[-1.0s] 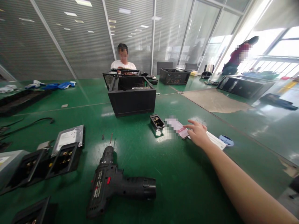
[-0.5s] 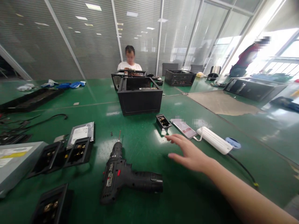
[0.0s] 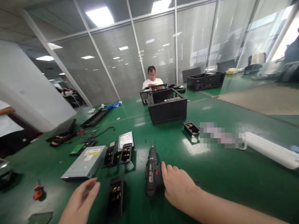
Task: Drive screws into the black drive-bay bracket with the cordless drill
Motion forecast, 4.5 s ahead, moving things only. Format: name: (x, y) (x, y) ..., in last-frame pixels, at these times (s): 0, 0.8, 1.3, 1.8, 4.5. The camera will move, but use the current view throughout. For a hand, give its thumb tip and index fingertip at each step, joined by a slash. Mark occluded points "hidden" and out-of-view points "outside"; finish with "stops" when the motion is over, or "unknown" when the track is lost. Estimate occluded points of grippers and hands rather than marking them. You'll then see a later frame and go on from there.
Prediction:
black cordless drill: (156, 175) (189, 173) (193, 175) (197, 177) (200, 188)
black drive-bay bracket: (116, 195) (115, 199) (130, 163) (129, 165) (135, 182)
left hand: (96, 185)/(95, 182) (113, 192)/(113, 180) (125, 163)/(132, 155) (126, 163)/(129, 157) (132, 185)/(133, 171)
right hand: (169, 189)/(160, 164) (188, 188)/(166, 173) unknown

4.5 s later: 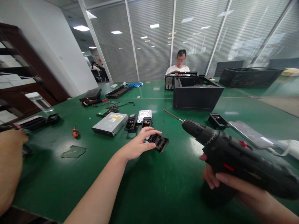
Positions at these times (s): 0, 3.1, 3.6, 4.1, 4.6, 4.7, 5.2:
black cordless drill: (229, 162) hidden hidden (188, 158) (183, 153) (183, 156) (187, 151)
black drive-bay bracket: (157, 142) (150, 138) (153, 140) (148, 139) (143, 139) stops
left hand: (154, 143)/(156, 134) (138, 125)/(150, 128) (148, 127)/(158, 131) unknown

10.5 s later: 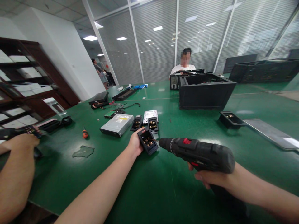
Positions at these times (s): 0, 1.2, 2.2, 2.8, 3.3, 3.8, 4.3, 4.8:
right hand: (200, 176)/(194, 169) (198, 176)/(194, 170) (200, 182)/(193, 174) stops

